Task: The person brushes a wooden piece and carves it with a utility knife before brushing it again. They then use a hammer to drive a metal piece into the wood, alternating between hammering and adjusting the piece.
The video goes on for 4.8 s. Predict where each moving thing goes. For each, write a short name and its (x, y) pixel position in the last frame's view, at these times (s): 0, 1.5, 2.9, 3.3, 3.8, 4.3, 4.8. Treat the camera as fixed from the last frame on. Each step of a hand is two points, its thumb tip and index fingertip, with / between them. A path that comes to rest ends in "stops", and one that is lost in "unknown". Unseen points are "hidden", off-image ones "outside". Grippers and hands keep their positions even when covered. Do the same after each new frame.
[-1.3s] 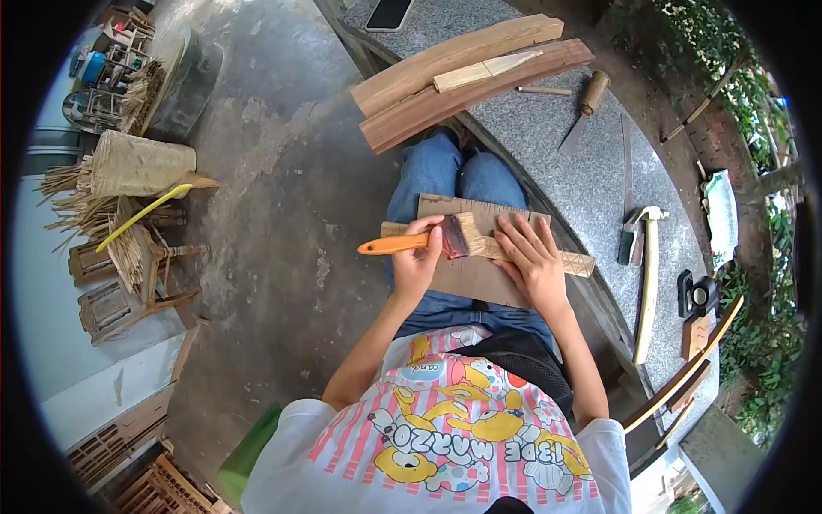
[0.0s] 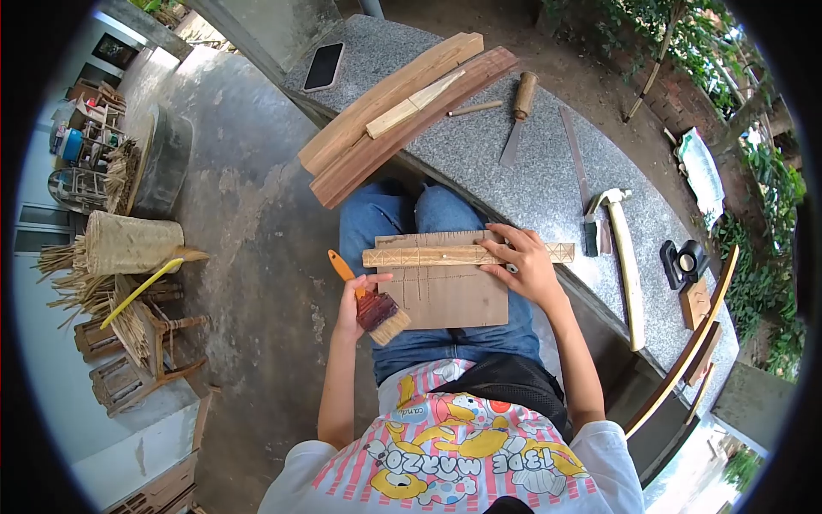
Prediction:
orange-handled paintbrush: (369, 299) (370, 319) (472, 195) (468, 211) (425, 163) (504, 198) (474, 182)
carved light wooden strip: (469, 254) (445, 280) (564, 221) (548, 207) stops
brown cardboard sheet: (442, 280) (430, 294) (546, 221) stops
left hand: (362, 277)/(391, 279) (354, 303)/(380, 299) (472, 169)/(494, 190) (452, 191)/(484, 189) (428, 144)/(437, 137) (517, 182)/(524, 180) (496, 163)/(499, 161)
right hand: (486, 269)/(484, 241) (460, 292)/(454, 267) (567, 251)/(579, 230) (556, 230)/(567, 205) (552, 229)/(565, 206) (553, 232)/(566, 208) (551, 232)/(576, 211)

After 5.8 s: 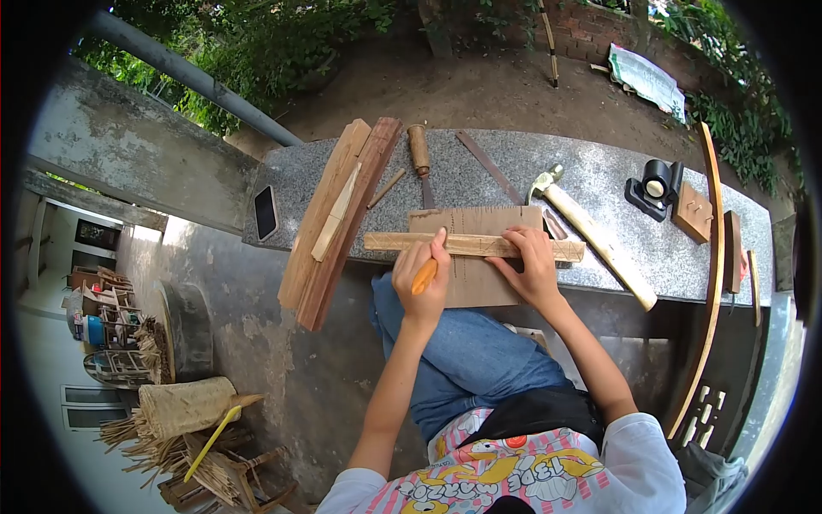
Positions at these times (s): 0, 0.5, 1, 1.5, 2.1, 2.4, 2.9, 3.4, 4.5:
orange-handled paintbrush: (429, 267) (452, 262) (512, 253) (578, 259) (450, 253) (599, 255) (599, 270) (594, 277) (592, 282)
left hand: (438, 241)/(442, 233) (462, 237)/(462, 228) (413, 248)/(358, 236) (417, 243)/(412, 244) (410, 245)/(405, 249) (408, 248)/(401, 249) (409, 244)/(394, 250) (404, 245)/(401, 246) (399, 250)/(406, 250)
right hand: (494, 259)/(507, 234) (481, 286)/(482, 237) (482, 257)/(489, 237) (556, 253)/(563, 243) (444, 257)/(451, 254) (575, 242)/(582, 241) (577, 247)/(585, 245) (574, 250)/(583, 246) (566, 256)/(577, 243)

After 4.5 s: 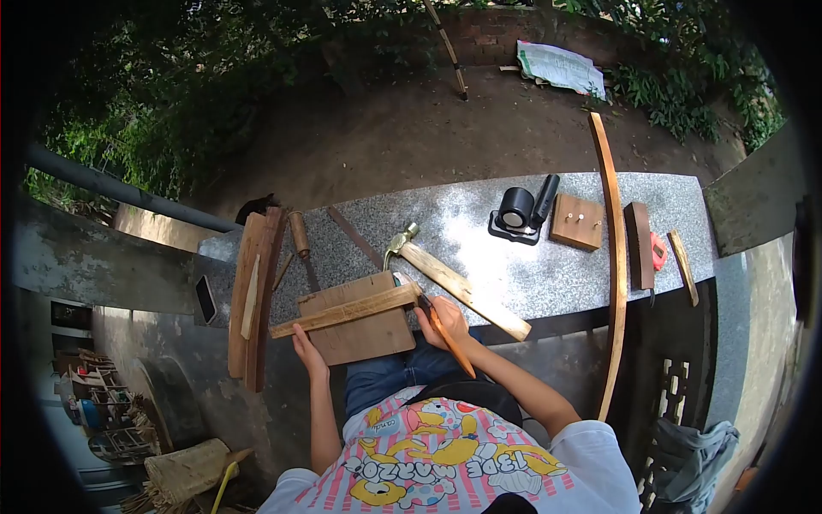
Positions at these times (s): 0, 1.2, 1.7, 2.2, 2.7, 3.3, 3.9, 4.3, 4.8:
orange-handled paintbrush: (442, 332) (413, 245) (446, 276) (454, 259) stops
black tape roll: (516, 208) (516, 208) (516, 208) (516, 209) (532, 199) (536, 212) (533, 216) stops
left hand: (293, 326)/(304, 322) (295, 323)/(311, 323) (288, 321)/(304, 317) (282, 307)/(299, 303) stops
right hand: (419, 311)/(425, 299) (429, 254)/(423, 239) (454, 292)/(459, 267) (507, 217)/(530, 171) (523, 206)/(546, 181) (532, 227)/(548, 187) (530, 229)/(544, 195) (523, 232)/(539, 192) (524, 234)/(542, 191)

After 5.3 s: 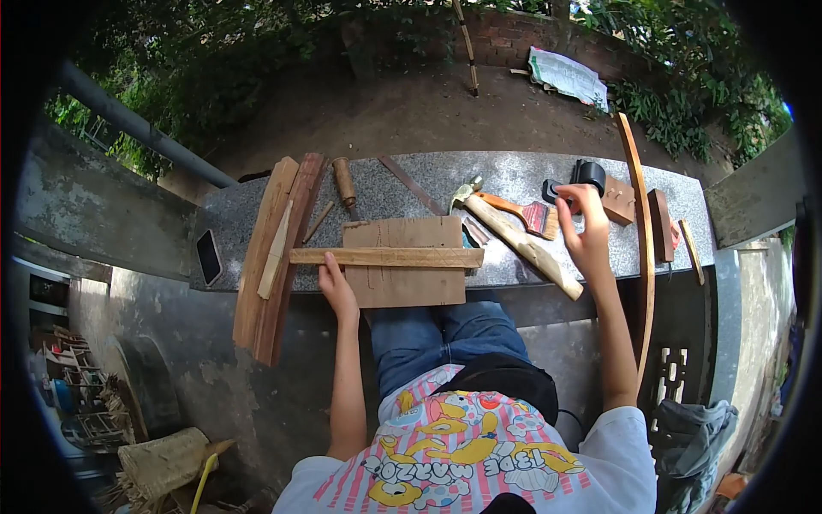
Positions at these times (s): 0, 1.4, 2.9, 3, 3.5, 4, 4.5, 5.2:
orange-handled paintbrush: (521, 212) (521, 212) (510, 203) (515, 195) (432, 277) (499, 259) (412, 279) (544, 252)
carved light wooden strip: (387, 257) (376, 315) (410, 275) (410, 275) (395, 278) (405, 277) (406, 277) (415, 274)
brown cardboard sheet: (403, 266) (390, 311) (419, 281) stops
left hand: (325, 257)/(341, 259) (318, 313)/(328, 308) (339, 297)/(351, 293) (328, 304)/(342, 298) (324, 298)/(320, 285) stops
right hand: (556, 207)/(560, 190) (478, 238)/(483, 233) (514, 210)/(521, 201) (519, 205)/(526, 198) (430, 285)/(435, 274) (503, 255)/(510, 255) (413, 293)/(413, 272) (542, 251)/(544, 254)

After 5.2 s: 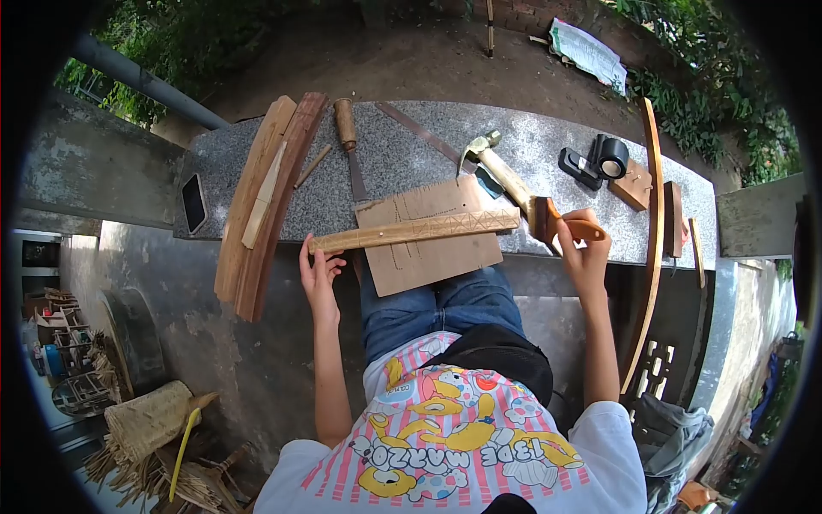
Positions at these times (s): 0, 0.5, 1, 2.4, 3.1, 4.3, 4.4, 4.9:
orange-handled paintbrush: (563, 225) (434, 213) (512, 217) (460, 208) (385, 245) (286, 258) (326, 252) (268, 275)
carved light wooden strip: (415, 230) (410, 232) hidden (410, 230) (421, 230) (402, 233) stops
right hand: (560, 223)/(563, 226) (435, 213)/(438, 215) (507, 231)/(513, 218) (457, 208)/(456, 209) (399, 261)/(404, 238) (480, 241)/(477, 215) stops

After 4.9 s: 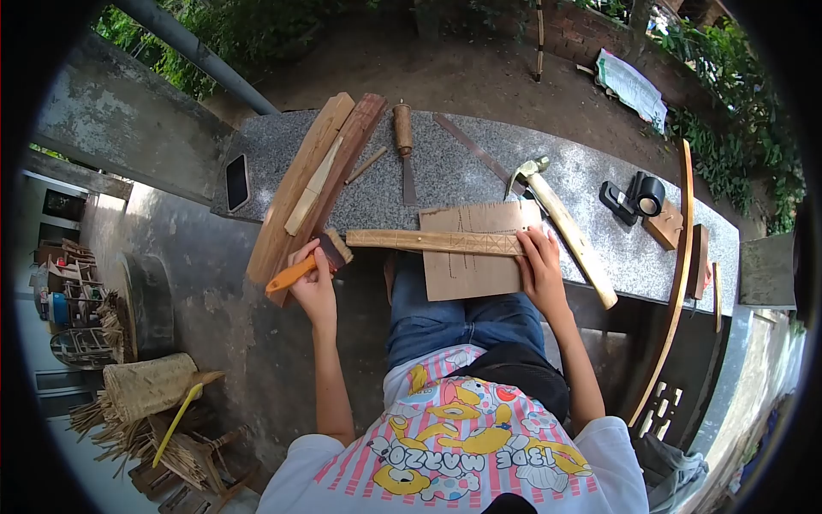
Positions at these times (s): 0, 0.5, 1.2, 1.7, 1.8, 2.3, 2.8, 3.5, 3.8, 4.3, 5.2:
orange-handled paintbrush: (311, 263) (353, 246) (353, 263) (448, 244) (396, 236) (440, 232) (341, 222) (541, 249) (390, 231) (564, 290) (498, 265)
carved light wooden strip: (443, 242) (450, 243) (461, 246) (463, 241) (465, 242) (464, 241) (461, 240) (473, 240) stops
left hand: (319, 251)/(317, 243) (361, 235)/(364, 226) (362, 253)/(364, 241) (464, 241)/(468, 233) (410, 228)/(414, 220) (460, 227)/(465, 218) (351, 213)/(353, 204) (558, 251)/(563, 242) (406, 224)/(409, 214) (566, 290)/(577, 277) (512, 261)/(519, 251)

